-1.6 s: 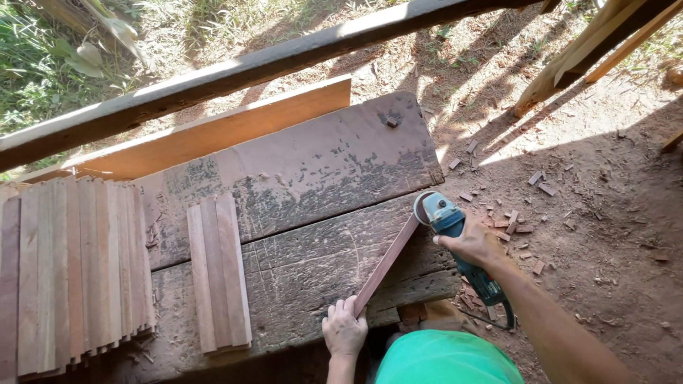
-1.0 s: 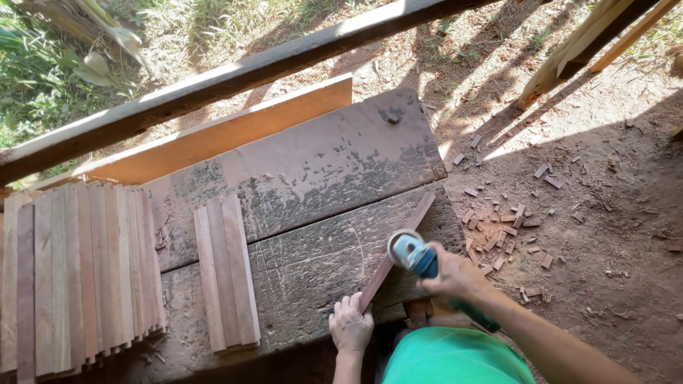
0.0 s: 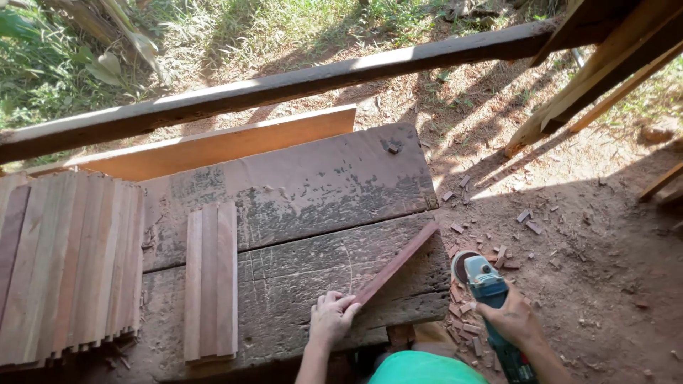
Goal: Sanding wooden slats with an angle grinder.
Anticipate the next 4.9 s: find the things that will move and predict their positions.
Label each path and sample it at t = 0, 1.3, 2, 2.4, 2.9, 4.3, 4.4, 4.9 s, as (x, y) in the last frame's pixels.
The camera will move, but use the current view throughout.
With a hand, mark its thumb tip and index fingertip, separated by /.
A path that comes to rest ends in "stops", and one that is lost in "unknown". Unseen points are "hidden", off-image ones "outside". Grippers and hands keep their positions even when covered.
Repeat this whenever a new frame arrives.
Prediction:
blue angle grinder: (496, 311) (441, 288) (387, 332) (426, 307) (464, 269) (423, 304) (417, 312) (380, 342)
reddish wooden slat: (394, 265) (385, 276) (384, 277) (383, 281) (386, 277) (378, 284) stops
left hand: (358, 307)/(353, 299) (335, 335)/(337, 316) (334, 336)/(335, 318) (333, 336)/(335, 319) (335, 337)/(336, 318) (337, 340)/(327, 328) stops
right hand: (479, 309)/(496, 288) (423, 292)/(433, 267) (373, 347)/(376, 305) (406, 313)/(417, 278) (442, 267)/(457, 247) (397, 311)/(414, 280) (391, 319)/(409, 285) (359, 351)/(374, 312)

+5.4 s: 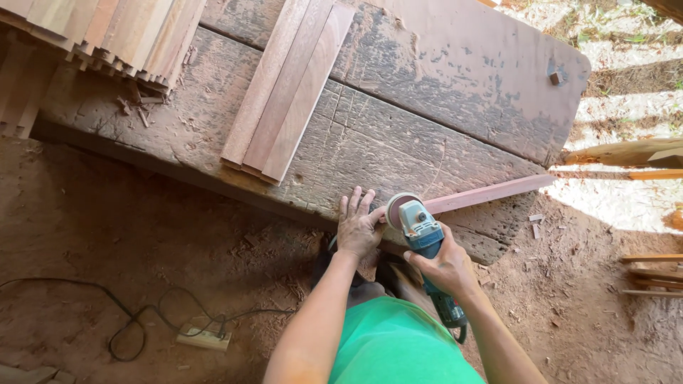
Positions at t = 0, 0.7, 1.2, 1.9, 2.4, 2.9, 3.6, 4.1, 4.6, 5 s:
blue angle grinder: (429, 255) (460, 254) (522, 248) (540, 248) (495, 255) (459, 259) (460, 258) (532, 244) (581, 236) (566, 237)
reddish wooden slat: (466, 198) (469, 198) (469, 199) (474, 201) (472, 203) (472, 202) (471, 201) (475, 198) (482, 196) (488, 197)
left hand: (388, 224)/(387, 209) (388, 226)/(386, 209) (393, 225)/(388, 210) (398, 234)/(394, 217) (394, 233)/(393, 218) (392, 233)/(390, 217) (395, 232)/(391, 216) (401, 228)/(398, 214) (420, 236)/(407, 200) (427, 223)/(435, 207)
right hand: (405, 255)/(432, 225) (433, 251)/(457, 225) (493, 238)/(513, 221) (513, 235)/(534, 228) (468, 248)/(492, 228) (433, 258)/(457, 230) (437, 259)/(456, 231) (518, 234)/(540, 214) (577, 221)/(585, 218) (555, 223)/(563, 219)

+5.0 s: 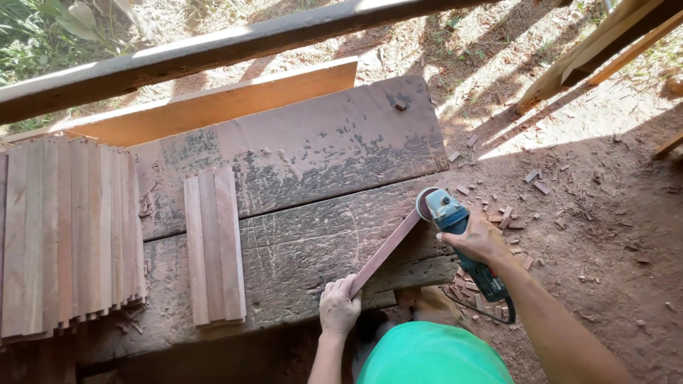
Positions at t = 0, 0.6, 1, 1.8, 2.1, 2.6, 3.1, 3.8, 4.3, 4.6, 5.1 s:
blue angle grinder: (464, 241) (429, 277) (430, 270) (497, 218) (526, 241) (511, 263) (482, 238) (444, 257) (405, 293) (386, 308) (406, 292)
reddish wooden slat: (394, 240) (399, 237) (396, 240) (397, 235) (389, 234) (391, 237) (390, 246) (389, 249) (385, 252) stops
left hand: (357, 292)/(355, 276) (356, 292)/(354, 276) (355, 294)/(352, 278) (356, 291)/(353, 278) (351, 290)/(348, 279) (342, 288)/(336, 277) (344, 309)/(326, 288) (344, 313)/(332, 291) (341, 314)/(331, 293) stops
right hand: (444, 237)/(456, 225) (414, 284)/(422, 250) (418, 276)/(424, 246) (475, 208)/(497, 193) (506, 228)/(526, 222) (490, 254)/(511, 246) (460, 236)/(476, 217) (415, 262)/(435, 231) (381, 301)/(394, 266) (366, 320)/(374, 281) (382, 302)/(393, 267)

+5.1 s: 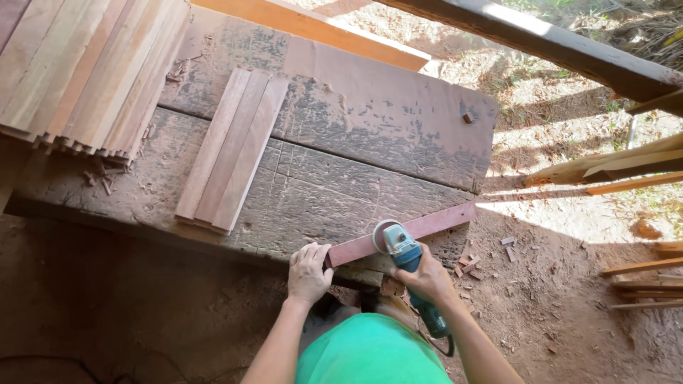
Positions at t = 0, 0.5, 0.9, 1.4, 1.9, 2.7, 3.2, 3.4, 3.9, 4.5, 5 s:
blue angle grinder: (413, 274) (455, 263) (486, 256) (530, 249) (479, 255) (407, 277) (408, 280) (428, 274) (440, 272) (407, 281) (395, 284)
reddish wooden slat: (401, 233) (405, 232) (405, 232) (412, 230) (433, 224) (425, 228) stops
left hand: (331, 271)/(329, 245) (331, 269)/(329, 244) (330, 269)/(328, 244) (341, 266)/(337, 242) (359, 264)/(354, 240) stops
right hand: (388, 273)/(407, 248) (439, 260)/(455, 238) (468, 249)/(484, 233) (519, 235)/(534, 232) (451, 248)/(470, 236) (382, 281)/(402, 251) (383, 283)/(401, 255) (401, 274)/(420, 251) (408, 265)/(433, 253) (385, 281)/(404, 255) (375, 285)/(393, 257)

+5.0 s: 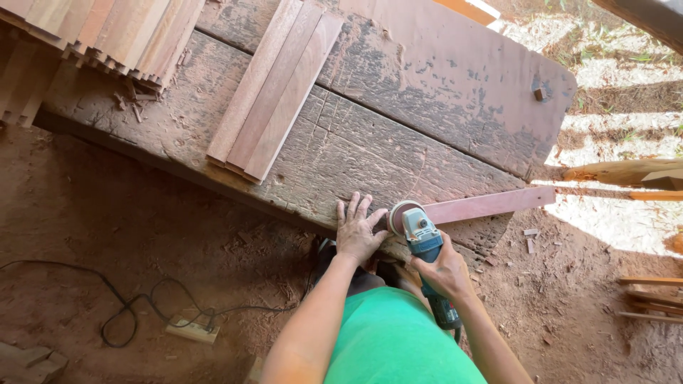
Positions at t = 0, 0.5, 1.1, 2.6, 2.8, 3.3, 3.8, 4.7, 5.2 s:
blue angle grinder: (429, 262) (462, 258) (432, 252) (493, 250) (477, 251) (443, 256) (429, 257) (456, 253) (503, 246)
left hand: (387, 235)/(385, 212) (387, 234)/(385, 211) (387, 233)/(385, 209) (379, 232)/(376, 208) stops
right hand: (408, 260)/(430, 234) (433, 246)/(459, 232) (410, 246)/(434, 223) (473, 234)/(496, 227) (456, 238)/(480, 225) (426, 245)/(450, 229) (408, 249)/(433, 229) (442, 245)/(465, 226) (489, 236)/(509, 220)

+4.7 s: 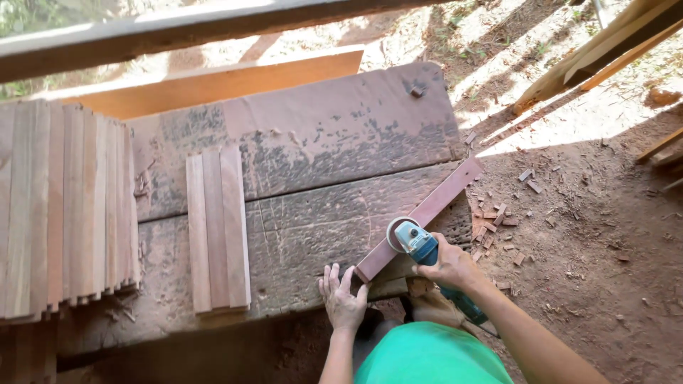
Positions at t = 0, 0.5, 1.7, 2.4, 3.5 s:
blue angle grinder: (435, 268) (469, 236) (490, 229) (456, 243) (462, 240)
reddish wooden slat: (419, 219) (420, 216) (392, 236) (380, 251) (381, 253)
left hand: (366, 286)/(352, 268) (365, 285)/(351, 267) (358, 293)/(337, 270) (365, 284)/(356, 262) (366, 284)/(354, 263)
right hand: (418, 269)/(429, 239) (449, 237)/(461, 210) (470, 229)/(482, 197) (429, 247)/(444, 221) (440, 244)/(448, 221)

